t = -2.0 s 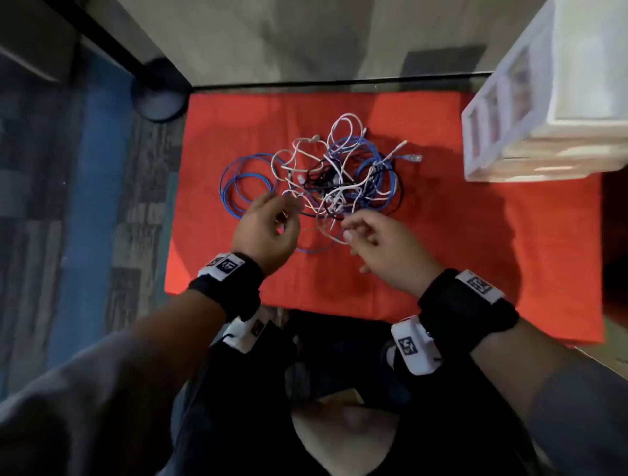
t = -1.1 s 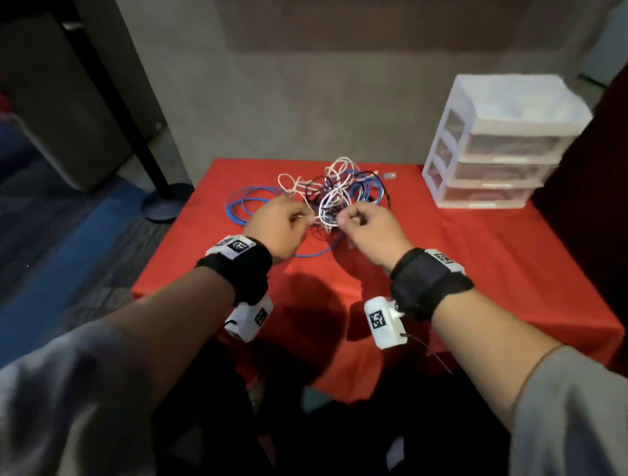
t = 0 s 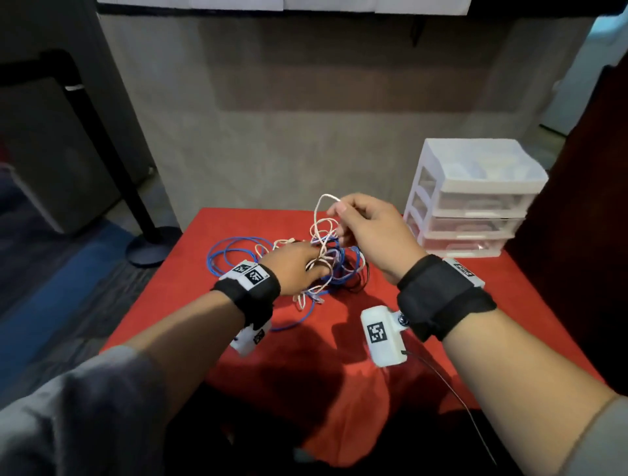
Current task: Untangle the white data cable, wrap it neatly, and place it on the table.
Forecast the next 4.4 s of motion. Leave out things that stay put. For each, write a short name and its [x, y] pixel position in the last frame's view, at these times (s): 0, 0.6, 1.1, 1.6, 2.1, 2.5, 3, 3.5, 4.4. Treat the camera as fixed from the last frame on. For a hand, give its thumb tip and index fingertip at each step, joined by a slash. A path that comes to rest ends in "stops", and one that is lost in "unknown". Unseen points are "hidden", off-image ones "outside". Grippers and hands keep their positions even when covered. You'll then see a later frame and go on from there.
thin white cable: [320, 218] [358, 237] [350, 192] [333, 213] [399, 202] [394, 246] [386, 246] [424, 277] [436, 276]
long blue ethernet cable: [336, 270] [336, 270] [336, 270] [336, 270] [336, 270] [336, 270] [336, 270] [326, 268] [318, 265]
left hand: [327, 270]/[318, 272] [268, 259]/[279, 259] [320, 249]/[310, 260] [338, 212]/[331, 226] [304, 225]/[302, 238] [352, 205]/[346, 216] [355, 215]/[358, 233] [309, 303]/[308, 286] [328, 297]/[314, 295]
right hand: [341, 207]/[330, 219] [392, 224]/[384, 231] [405, 145]/[391, 143] [339, 225]/[334, 208] [420, 204]/[410, 212] [374, 198]/[369, 213] [366, 210]/[369, 189] [489, 201]/[481, 193] [382, 302]/[386, 297]

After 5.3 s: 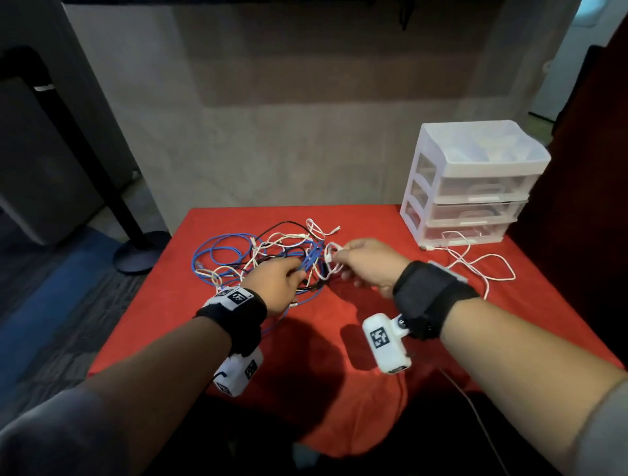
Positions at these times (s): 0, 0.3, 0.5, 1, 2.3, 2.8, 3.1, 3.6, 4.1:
thick white cable: [332, 259] [391, 204] [405, 195] [379, 170] [372, 218] [403, 164] [383, 160] [478, 109] [512, 139]
long blue ethernet cable: [306, 263] [306, 261] [321, 278] [321, 278] [321, 278] [321, 278] [321, 278] [269, 276] [287, 282]
left hand: [301, 271]/[292, 281] [286, 268]/[277, 279] [295, 269]/[296, 240] [295, 212]/[293, 230] [328, 229]/[333, 223] [349, 171]/[362, 156] [335, 251]/[340, 247] [251, 278]/[246, 282] [254, 262]/[254, 271]
right hand: [332, 258]/[334, 263] [430, 166]/[430, 167] [435, 158]/[440, 163] [467, 122]/[473, 139] [429, 170]/[424, 176] [327, 243]/[326, 263] [353, 189]/[345, 215] [498, 66]/[499, 78] [484, 171]/[481, 185]

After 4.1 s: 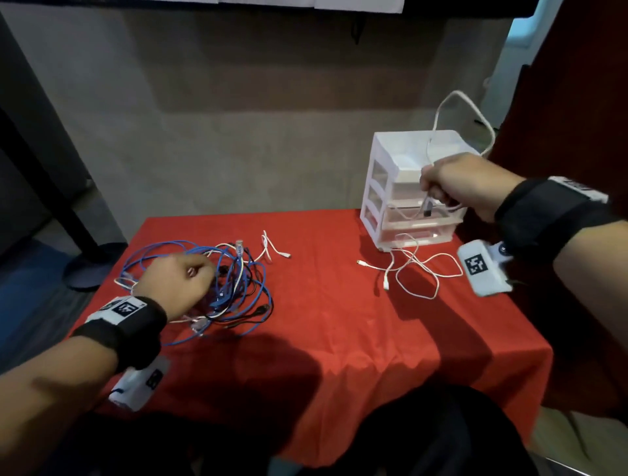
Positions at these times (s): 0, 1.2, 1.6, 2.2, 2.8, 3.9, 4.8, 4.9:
thick white cable: [437, 147] [423, 275] [423, 275] [423, 275] [423, 275] [423, 275] hidden hidden
white data cable: [265, 247] [291, 212] [307, 216] [417, 123] [330, 209] [379, 236] [466, 237] [413, 284]
long blue ethernet cable: [234, 287] [250, 286] stops
left hand: [210, 270]/[211, 279] [278, 208]/[287, 198] [297, 230]/[302, 217] [233, 268]/[224, 274] [326, 194]/[330, 198] [288, 205]/[293, 213] [393, 244]/[383, 238] [384, 253]/[379, 249]
right hand: [424, 176]/[422, 189] [358, 234]/[365, 242] [321, 202]/[327, 219] [475, 80]/[464, 105] [343, 187]/[340, 208] [454, 187]/[448, 196] [448, 188]/[449, 200] [433, 205]/[438, 220]

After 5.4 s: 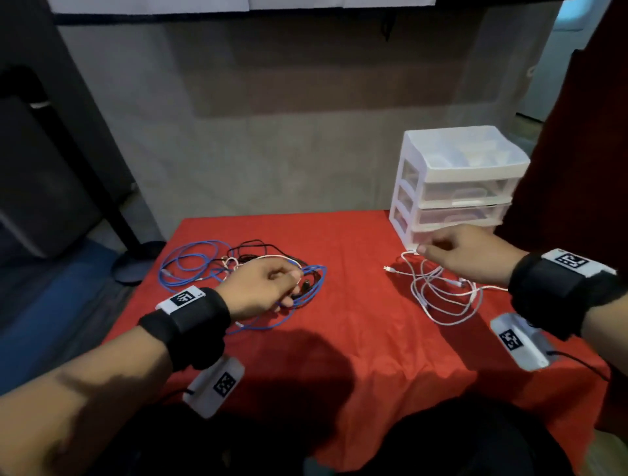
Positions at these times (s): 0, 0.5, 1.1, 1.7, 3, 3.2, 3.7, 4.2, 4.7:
cream white cable: [250, 260] [227, 272] [223, 264] [280, 165] [305, 168] [325, 145] [334, 151] [356, 159] [370, 242]
short black cable: hidden hidden hidden hidden hidden hidden [256, 292] [230, 216] [220, 236]
left hand: [297, 272]/[301, 281] [221, 272]/[222, 275] [229, 276]/[235, 249] [230, 258]/[223, 268] [297, 164]/[298, 180] [273, 175]/[274, 195] [237, 199]/[222, 220] [215, 201]/[218, 212] [201, 211]/[205, 225]
right hand: [418, 247]/[426, 261] [257, 270]/[256, 281] [237, 277]/[247, 278] [327, 56]/[317, 66] [302, 188]/[310, 184] [325, 148]/[321, 169] [380, 140]/[370, 158] [400, 156]/[385, 171] [422, 160]/[405, 166]

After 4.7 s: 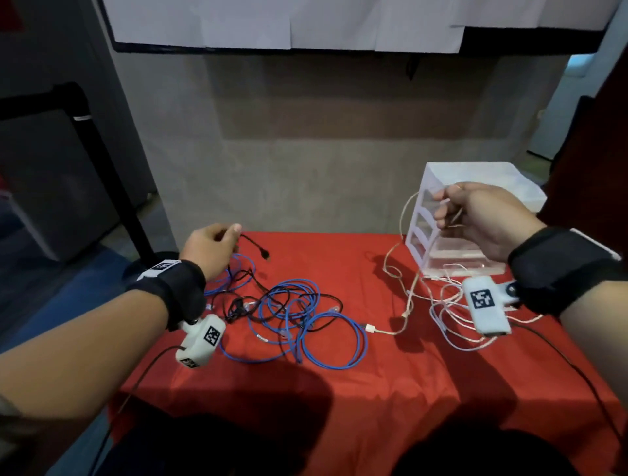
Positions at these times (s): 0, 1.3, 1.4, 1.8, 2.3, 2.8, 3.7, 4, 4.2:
short black cable: [253, 250] [271, 300] [268, 302] [272, 282] [309, 189] [337, 233] [364, 218] [358, 214] [361, 259]
left hand: [238, 226]/[240, 239] [233, 275]/[231, 283] [250, 293]/[235, 304] [260, 285]/[256, 290] [237, 222]/[234, 235] [325, 201]/[319, 214] [297, 192]/[300, 201] [333, 186]/[343, 190] [322, 239]/[330, 217]
right hand: [452, 193]/[437, 197] [404, 267]/[411, 253] [373, 272]/[378, 269] [289, 280]/[283, 271] [385, 163]/[383, 182] [332, 206]/[341, 218] [406, 163]/[398, 169] [396, 167]/[385, 160] [392, 234]/[386, 237]

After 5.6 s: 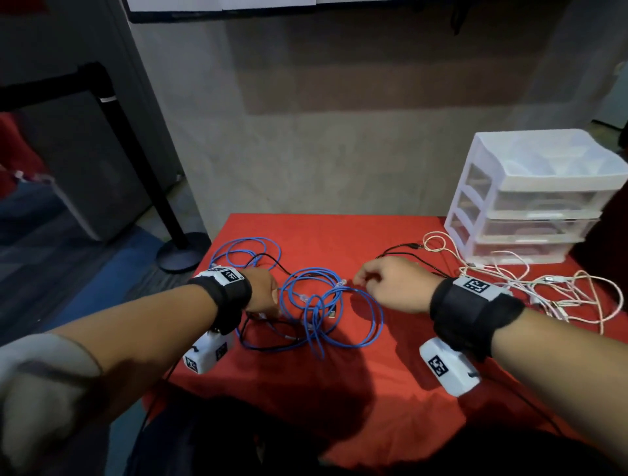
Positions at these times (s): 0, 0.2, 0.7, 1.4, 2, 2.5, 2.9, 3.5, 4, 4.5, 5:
long black cable: [267, 316] [272, 318] [300, 196] [327, 219] [377, 233] [364, 225] [356, 233] [353, 230] [352, 220] [344, 224] [363, 228]
left hand: [276, 314]/[266, 315] [274, 317]/[260, 314] [295, 152]/[297, 164] [304, 189]/[308, 189] [385, 228]/[385, 225] [368, 232]/[362, 226] [363, 245]/[356, 229] [357, 245]/[354, 220] [340, 236]/[343, 220] [334, 225]/[335, 217] [358, 229]/[360, 223]
right hand: [370, 284]/[357, 291] [352, 278]/[339, 288] [321, 198]/[323, 171] [369, 199]/[370, 211] [396, 208]/[388, 209] [369, 235]/[379, 222] [365, 245]/[366, 241] [378, 234]/[380, 231] [399, 227]/[403, 224] [402, 219]/[416, 202] [372, 237]/[373, 234]

